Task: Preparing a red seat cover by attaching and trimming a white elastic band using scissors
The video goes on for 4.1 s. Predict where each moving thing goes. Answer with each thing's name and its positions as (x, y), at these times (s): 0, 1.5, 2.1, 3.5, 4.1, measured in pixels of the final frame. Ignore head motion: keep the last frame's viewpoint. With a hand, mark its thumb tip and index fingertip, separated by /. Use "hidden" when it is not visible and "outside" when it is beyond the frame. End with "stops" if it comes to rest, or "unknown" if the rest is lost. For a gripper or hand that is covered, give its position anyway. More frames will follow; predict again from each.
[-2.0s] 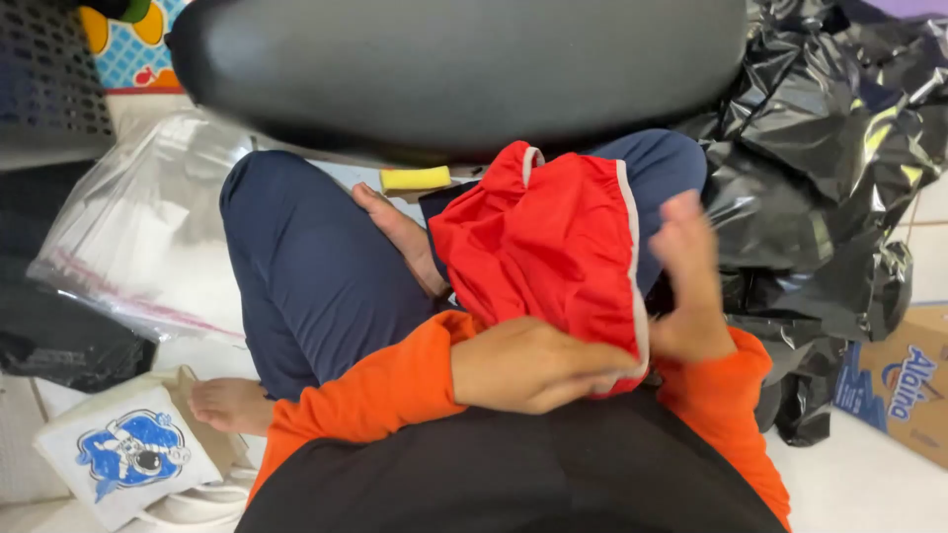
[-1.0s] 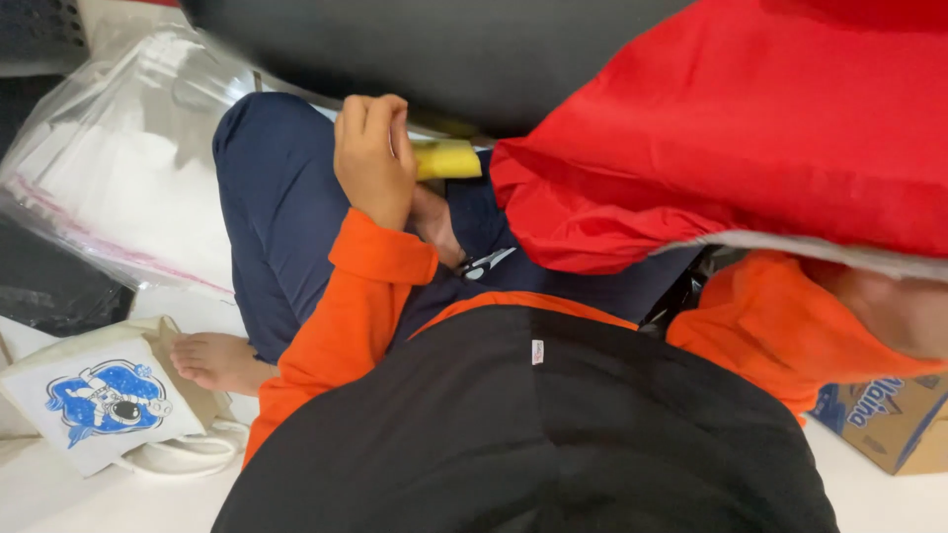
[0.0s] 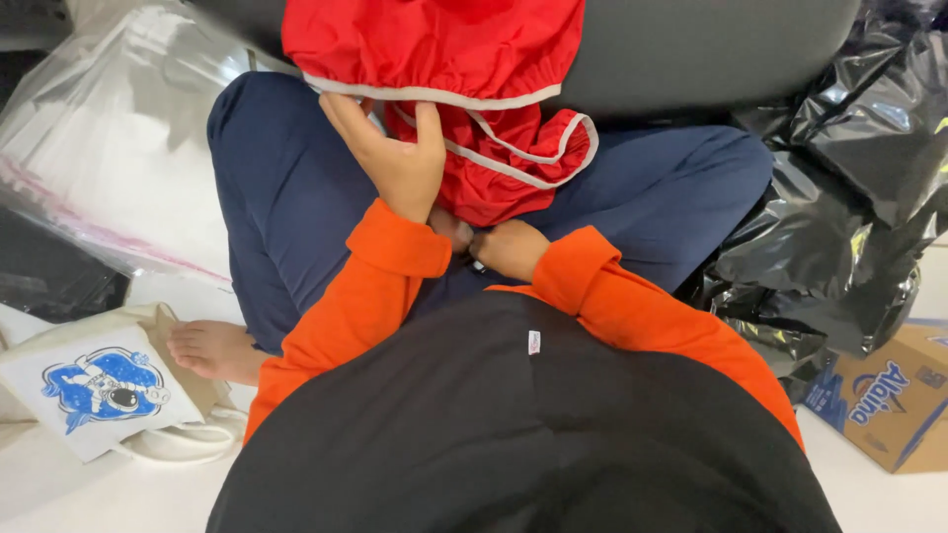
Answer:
red seat cover with white elastic trim: (452, 81) (495, 124) (509, 139) (595, 269) (617, 281)
black-handled scissors: (477, 261) (657, 291) (634, 242) (816, 397) (728, 387)
left hand: (422, 102)/(354, 64) (549, 250)/(558, 203) (562, 282)/(598, 257) (597, 338)/(599, 320) (649, 399)/(627, 369)
right hand: (486, 253)/(486, 252) (696, 302)/(641, 285) (584, 262)/(605, 236) (803, 411)/(776, 382) (698, 410)/(678, 419)

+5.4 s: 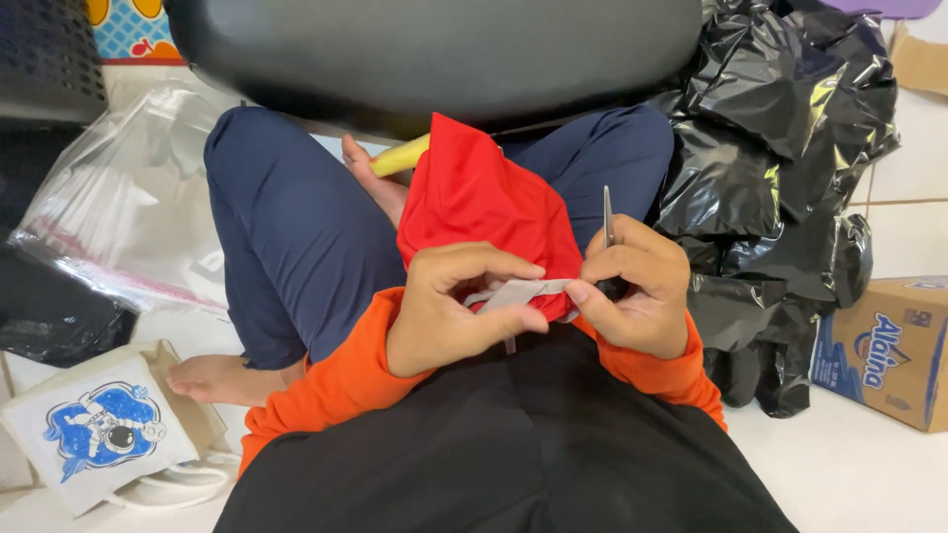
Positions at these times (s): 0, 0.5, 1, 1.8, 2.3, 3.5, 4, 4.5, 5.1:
red seat cover with white elastic trim: (481, 215) (488, 219) (492, 204) (471, 201) (464, 201) (466, 179) (442, 182) (471, 211) (460, 204)
black-handled scissors: (609, 249) (623, 230) (632, 261) (596, 249) (567, 240) (776, 358) (569, 257) (598, 195) (552, 241)
left hand: (539, 297)/(536, 269) (527, 286)/(536, 293) (499, 243)/(503, 231) (495, 231)/(491, 221) (471, 218)/(471, 233) (441, 202)/(456, 200) (439, 201)/(441, 225) (443, 206)/(451, 240) (398, 173)/(425, 206)
right hand: (568, 277)/(581, 293) (606, 252)/(596, 280) (576, 274)/(686, 198) (534, 261)/(561, 206) (513, 242)/(530, 222) (779, 322)/(721, 250) (504, 225)/(532, 233) (579, 221)/(575, 197) (495, 223)/(539, 205)

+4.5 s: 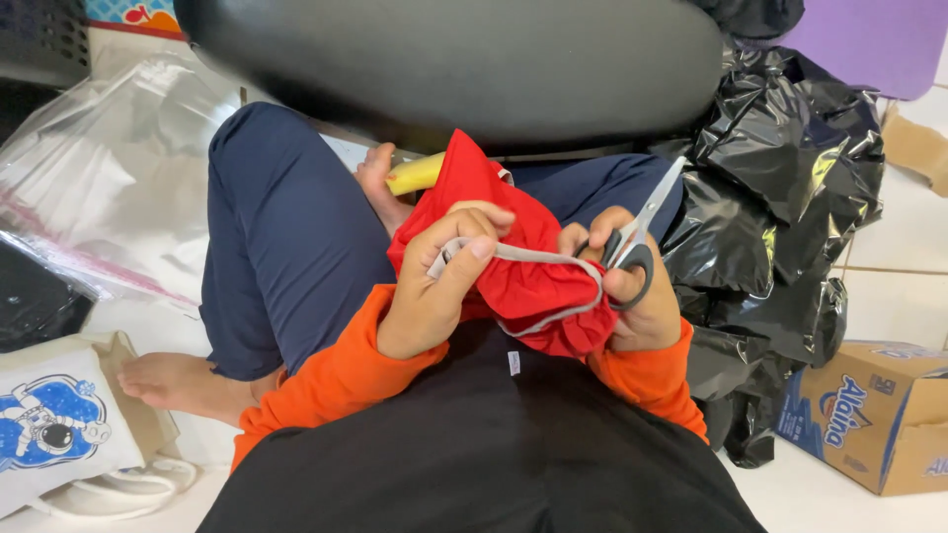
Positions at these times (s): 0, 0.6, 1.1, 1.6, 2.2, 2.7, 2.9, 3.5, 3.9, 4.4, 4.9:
red seat cover with white elastic trim: (511, 244) (495, 234) (491, 239) (514, 255) (469, 204) (488, 205) (511, 231) (529, 250) (507, 209) (511, 217) (516, 218)
black-handled scissors: (634, 244) (575, 278) (668, 251) (715, 246) (690, 260) (603, 253) (680, 254) (707, 254) (714, 276) (554, 265) (553, 259)
left hand: (487, 237)/(486, 269) (440, 198)/(460, 232) (390, 191)/(428, 194) (401, 182)/(413, 160) (521, 240)/(510, 231) (486, 242)/(493, 265) (450, 224)/(471, 241) (428, 216)/(442, 237) (541, 276)/(555, 240) (506, 230)/(503, 238) (499, 233)/(510, 246)
right hand: (617, 267)/(608, 242) (521, 254)/(565, 242) (601, 257)/(636, 243) (664, 262)/(694, 249) (592, 258)/(641, 233) (553, 258)/(577, 230) (619, 283)/(638, 244) (650, 275)/(667, 246) (620, 287)/(648, 240) (519, 252)/(554, 228) (522, 248)/(559, 223)

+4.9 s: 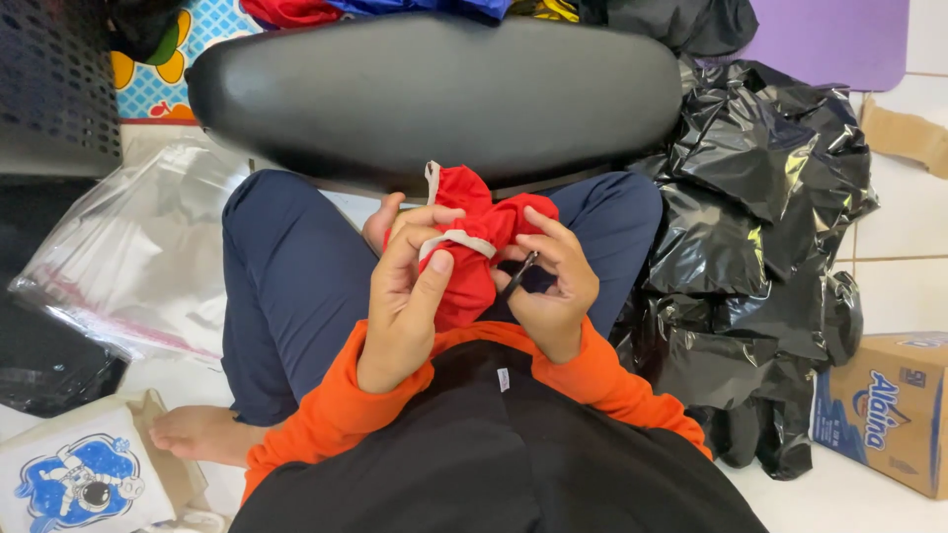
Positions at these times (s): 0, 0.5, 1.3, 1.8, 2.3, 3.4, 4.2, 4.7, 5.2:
red seat cover with white elastic trim: (474, 237) (461, 245) (491, 238) (455, 234) (472, 266) (509, 255) (503, 273) (498, 273) (484, 254)
black-handled scissors: (521, 272) (587, 263) (617, 244) (539, 301) (609, 277) (633, 278) (633, 259) (616, 281) (631, 280)
left hand: (447, 250)/(462, 262) (410, 231)/(392, 263) (491, 281)/(450, 230) (467, 247)/(474, 252) (424, 256)/(435, 273) (531, 302)/(502, 282) (478, 266)/(490, 281) (482, 272)/(493, 262) (509, 296)/(513, 274)
right hand: (493, 266)/(522, 238) (532, 280)/(545, 258) (562, 278)/(577, 253) (494, 302)/(531, 253) (551, 311)/(562, 284) (569, 319)/(584, 287) (560, 281)/(587, 257) (556, 300)/(575, 272) (567, 290)/(591, 264)

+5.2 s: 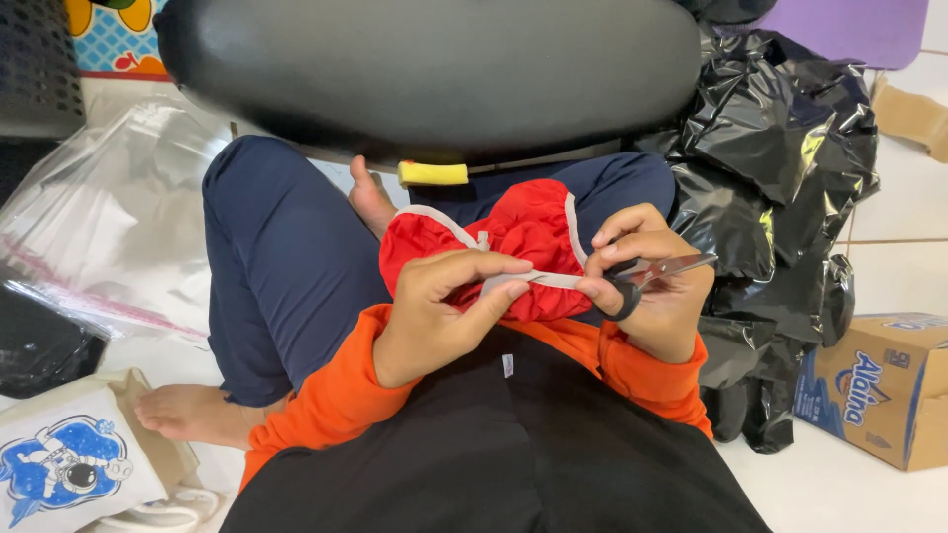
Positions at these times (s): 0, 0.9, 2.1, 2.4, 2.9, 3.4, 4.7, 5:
red seat cover with white elastic trim: (496, 244) (523, 262) (486, 242) (489, 239) (482, 220) (553, 220) (483, 114) (408, 129)
black-handled scissors: (649, 275) (697, 251) (634, 254) (484, 115) (415, 120) (407, 40) outside outside
black motorcycle seat: (430, 74) (430, 74) (430, 74) (430, 74) (435, 40) outside outside outside
left hand: (523, 290)/(528, 267) (518, 287)/(510, 286) (514, 272)/(506, 271) (498, 262)/(487, 253) (451, 155)/(456, 137) (560, 154)/(589, 129) (486, 174)/(518, 172) (462, 155)/(476, 130)
right hand: (581, 284)/(607, 257) (609, 264)/(640, 236) (560, 259)/(594, 233) (484, 137)/(485, 99) (440, 142)/(429, 106) (425, 65)/(419, 32) outside outside

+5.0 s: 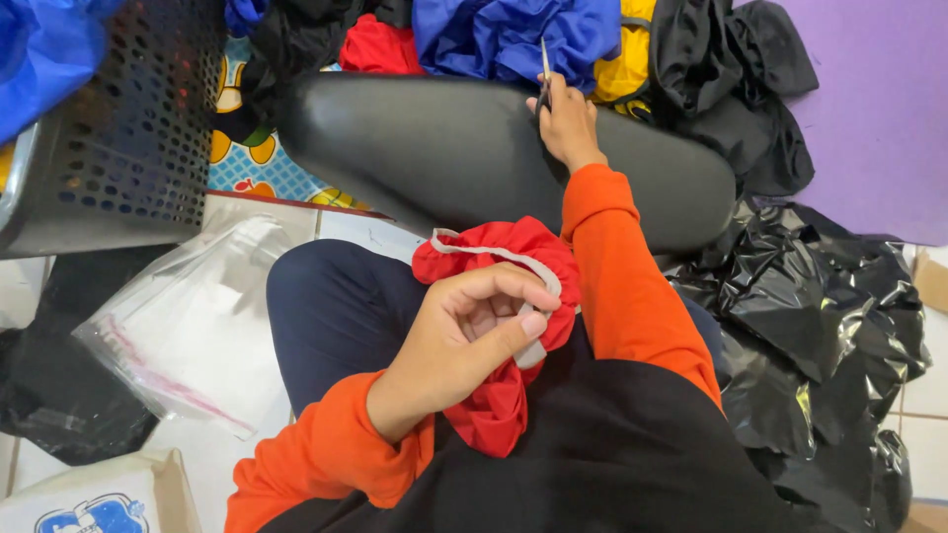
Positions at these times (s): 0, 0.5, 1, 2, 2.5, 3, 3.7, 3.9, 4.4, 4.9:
red seat cover with white elastic trim: (496, 303) (528, 302) (557, 372) (521, 307) (519, 295) (506, 290) (498, 286) (497, 284) (501, 276) (502, 273)
black-handled scissors: (544, 81) (527, 110) (529, 136) (640, 373) (668, 381) (591, 365) (574, 370) (575, 371) (582, 360) (576, 366)
black motorcycle seat: (496, 163) (493, 184) (488, 208) stops
left hand: (536, 329)/(550, 312) (554, 306)/(567, 284) (596, 319)/(607, 281) (555, 334)/(555, 310) (567, 325)/(562, 276) (555, 320)/(547, 281) (555, 323)/(542, 280) (556, 324)/(541, 285) (561, 326)/(559, 303) (567, 327)/(567, 298)
right hand: (531, 101)/(541, 79) (521, 132)/(526, 105) (518, 158)/(527, 141) (610, 429)/(583, 338) (643, 431)/(579, 369) (575, 412)/(546, 351) (564, 420)/(534, 372) (566, 421)/(536, 372) (565, 404)/(537, 346) (548, 394)/(546, 348)

